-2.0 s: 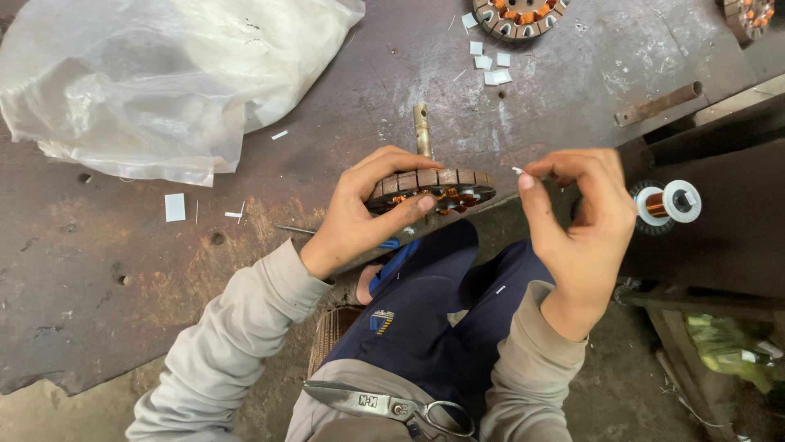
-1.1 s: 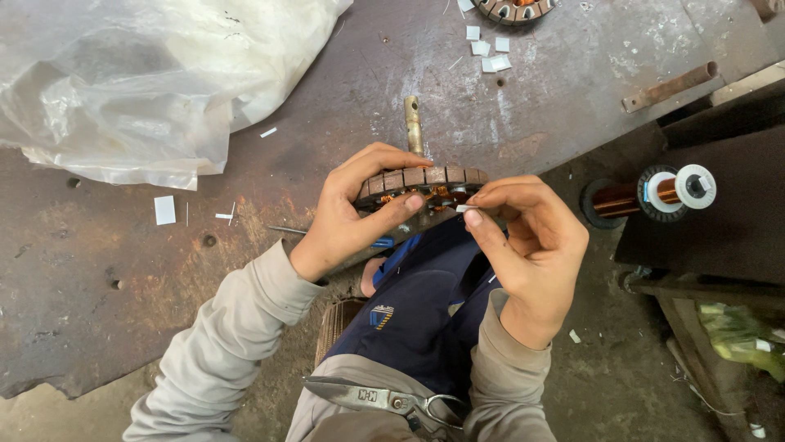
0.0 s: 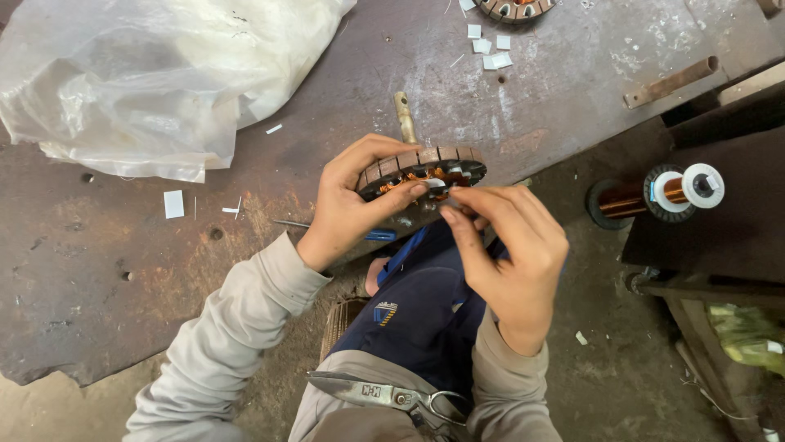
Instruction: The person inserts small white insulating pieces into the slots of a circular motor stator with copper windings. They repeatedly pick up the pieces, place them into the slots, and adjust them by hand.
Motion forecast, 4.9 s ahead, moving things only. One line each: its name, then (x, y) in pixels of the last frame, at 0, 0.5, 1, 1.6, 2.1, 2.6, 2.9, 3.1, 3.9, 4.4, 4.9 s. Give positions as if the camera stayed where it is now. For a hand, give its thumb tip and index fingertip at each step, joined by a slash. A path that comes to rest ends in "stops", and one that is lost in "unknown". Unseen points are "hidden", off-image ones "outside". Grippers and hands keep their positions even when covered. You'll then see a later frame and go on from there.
circular motor stator with copper windings and shaft: (421, 174) (419, 185) (416, 186) (417, 197) (422, 199) (421, 203) (419, 205) (413, 206) (428, 219) (429, 217) (447, 197)
small white insulating piece: (435, 183) (465, 190) (436, 198) (440, 213) (444, 208) (441, 212) (445, 217) (435, 220) (443, 227) (442, 222) hidden
left hand: (417, 192)/(413, 152) (423, 212)/(419, 163) (416, 205)/(416, 168) (420, 219)/(420, 180) (427, 222)/(426, 179) (425, 225)/(429, 179) (435, 243)/(430, 182) (435, 242)/(429, 186) (434, 258)/(432, 212) (438, 250)/(435, 209) (453, 219)/(430, 172)
right hand: (446, 209)/(461, 186) (465, 188)/(482, 186) (448, 201)/(450, 199) (455, 213)/(456, 215) (461, 218)/(454, 214) (451, 219)/(440, 213) (426, 254)/(472, 158) (414, 274)/(445, 152) (429, 281)/(449, 206) (427, 276)/(451, 200) (474, 211)/(476, 171)

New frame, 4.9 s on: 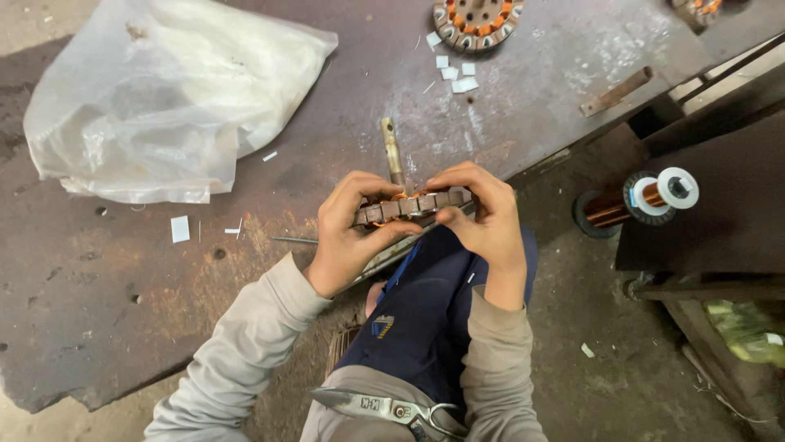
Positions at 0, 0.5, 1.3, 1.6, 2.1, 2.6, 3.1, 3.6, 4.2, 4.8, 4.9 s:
circular motor stator with copper windings and shaft: (411, 207) (408, 189) (406, 185) (410, 184) (402, 180) (409, 188) (400, 189) (403, 190) (406, 192) stops
small white insulating piece: hidden (480, 89) (471, 96) (472, 99) (483, 97) (480, 111) (421, 192) (416, 202) (423, 206) (417, 200) (417, 196)
left hand: (419, 228)/(394, 186) (413, 191)/(393, 165) (401, 195)/(379, 166) (408, 204)/(399, 166) (390, 195)/(388, 165) (398, 205)/(395, 172) (398, 211)/(392, 176) (403, 211)/(399, 179) (405, 213)/(407, 180) stops
right hand: (434, 216)/(435, 183) (473, 93)/(471, 80) (475, 100)/(482, 87) (475, 105)/(484, 99) (485, 98)/(493, 93) (483, 109)/(485, 102) (429, 190)/(432, 177) (430, 205)/(424, 193) (439, 209)/(432, 201) (428, 199)/(425, 195) (425, 196)/(421, 193)

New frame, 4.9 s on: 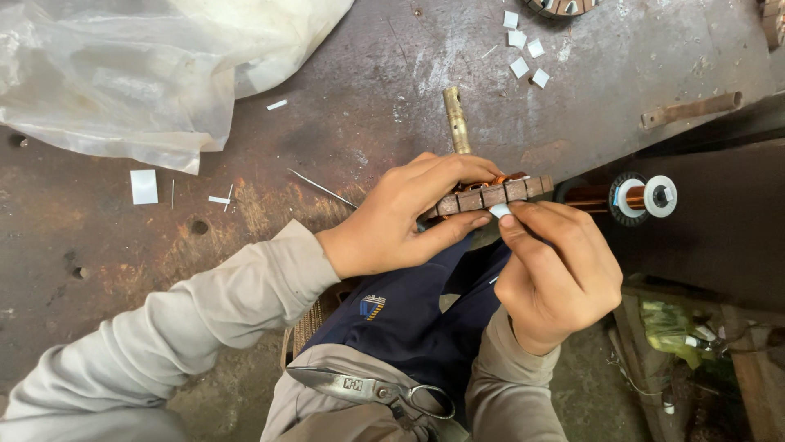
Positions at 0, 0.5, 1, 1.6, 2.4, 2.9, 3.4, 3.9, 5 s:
circular motor stator with copper windings and shaft: (485, 196) (483, 204) (488, 206) (483, 221) (481, 232) (482, 236) (492, 223) (504, 205) (499, 171)
small white insulating piece: (499, 211) (496, 219) (500, 215) (496, 233) (491, 254) (489, 243) hidden hidden hidden
small white insulating piece: (540, 77) (540, 77) (540, 77) (540, 77) (540, 77) (540, 77) (542, 62) hidden (610, 174)
left hand: (478, 225)/(491, 178) (475, 229)/(493, 185) (491, 241)/(492, 182) (488, 252)/(494, 198) (471, 273)/(496, 224) (467, 271)/(493, 224) (471, 264)/(496, 212) (498, 245)/(498, 177) (500, 196)/(514, 147)
right hand: (507, 211)/(511, 213) (499, 234)/(495, 232) (488, 249)/(529, 154) (479, 276)/(506, 198) (478, 309)/(500, 218) (523, 285)/(504, 216) (533, 60)/(552, 48) (554, 78)/(555, 70) (626, 176)/(643, 171)

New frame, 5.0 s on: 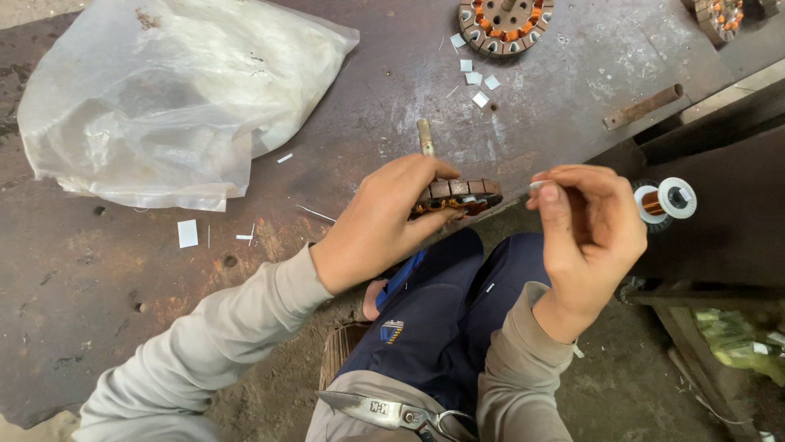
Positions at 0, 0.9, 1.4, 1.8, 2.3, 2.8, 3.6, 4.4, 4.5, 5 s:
circular motor stator with copper windings and shaft: (444, 198) (440, 204) (440, 210) (442, 209) (446, 212) (448, 218) (438, 232) (439, 238) (443, 225) (456, 181)
small white insulating piece: (538, 184) (459, 216) (458, 225) (457, 220) (463, 220) (457, 224) (445, 228) (448, 239) (451, 219) hidden
left hand: (451, 218)/(450, 177) (441, 223)/(450, 193) (443, 231)/(451, 195) (443, 232)/(451, 195) (451, 231)/(458, 196) (457, 242)/(451, 196) (440, 257)/(429, 223) (440, 268)/(435, 229) (447, 255)/(437, 210) (446, 195)/(432, 166)
right hand: (546, 183)/(559, 177) (473, 227)/(471, 219) (467, 226)/(471, 228) (473, 225)/(469, 226) (474, 238)/(466, 233) (469, 247)/(513, 190) (449, 263)/(461, 216) (448, 284)/(465, 221) (463, 257)/(470, 201) (499, 67)/(508, 51)

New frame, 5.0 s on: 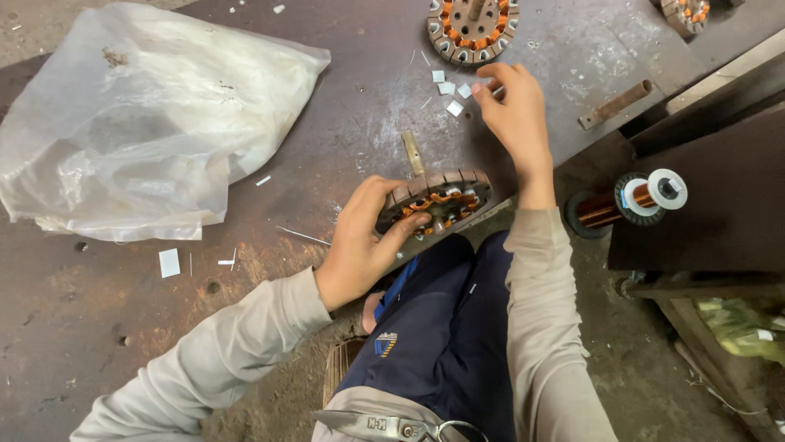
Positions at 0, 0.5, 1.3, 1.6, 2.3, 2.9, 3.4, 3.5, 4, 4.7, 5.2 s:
circular motor stator with copper windings and shaft: (432, 203) (427, 212) (422, 219) (421, 225) (427, 230) (428, 235) (427, 229) (424, 229) (425, 230) (429, 230) (425, 242)
small white insulating piece: (465, 91) (504, 110) (446, 233) (445, 242) (447, 238) (447, 250) (448, 247) (448, 247) (449, 245) (445, 239) (441, 253)
left hand: (423, 217)/(408, 190) (437, 237)/(431, 192) (424, 240)/(427, 211) (426, 245)/(433, 213) (432, 252)/(435, 216) (437, 253)/(441, 213) (433, 248)/(439, 215) (432, 248)/(437, 215) (433, 250)/(435, 219) (439, 246)/(442, 215) (444, 264)/(428, 226)
right hand: (471, 85)/(479, 69) (504, 113)/(504, 107) (454, 241)/(459, 237) (454, 246)/(460, 247) (458, 248)/(456, 245) (477, 258)/(458, 245) (460, 251)/(462, 249) (458, 248)/(463, 248) (459, 244)/(464, 245) (457, 249)/(449, 240) (448, 269)/(470, 201)

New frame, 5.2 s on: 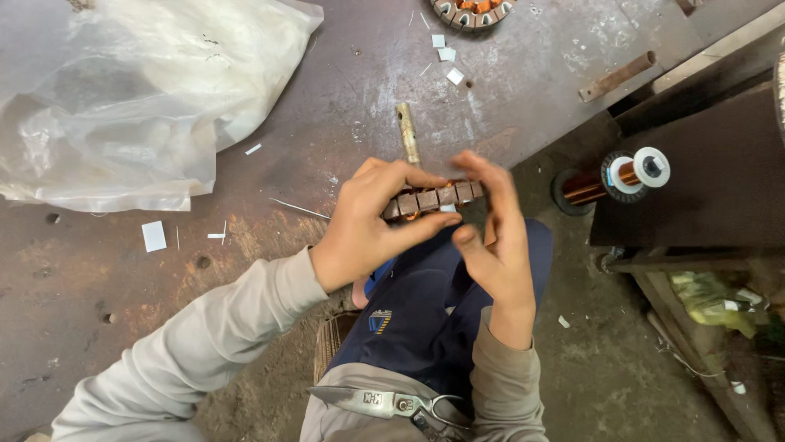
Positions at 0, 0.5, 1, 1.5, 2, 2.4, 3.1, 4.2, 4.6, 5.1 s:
circular motor stator with copper windings and shaft: (429, 199) (424, 223) (429, 220) (443, 224) (443, 239) (431, 247) (424, 252) stops
small white insulating piece: (448, 209) (441, 234) (448, 233) hidden hidden hidden hidden hidden hidden hidden
left hand: (448, 222)/(434, 182) (433, 267)/(432, 219) (443, 260)/(442, 215) (451, 253)/(460, 208) (434, 248)/(452, 234) (412, 216)/(435, 200) (354, 148)/(375, 142) (385, 255)/(401, 242) (392, 254)/(398, 237) (404, 265)/(421, 253)
right hand: (454, 225)/(478, 156) (440, 283)/(454, 216) (443, 283)/(462, 215) (440, 269)/(473, 197) (437, 269)/(482, 220) (427, 290)/(472, 239) (420, 304)/(466, 255) (435, 262)/(461, 252) (428, 277)/(461, 252) (420, 285)/(458, 254)

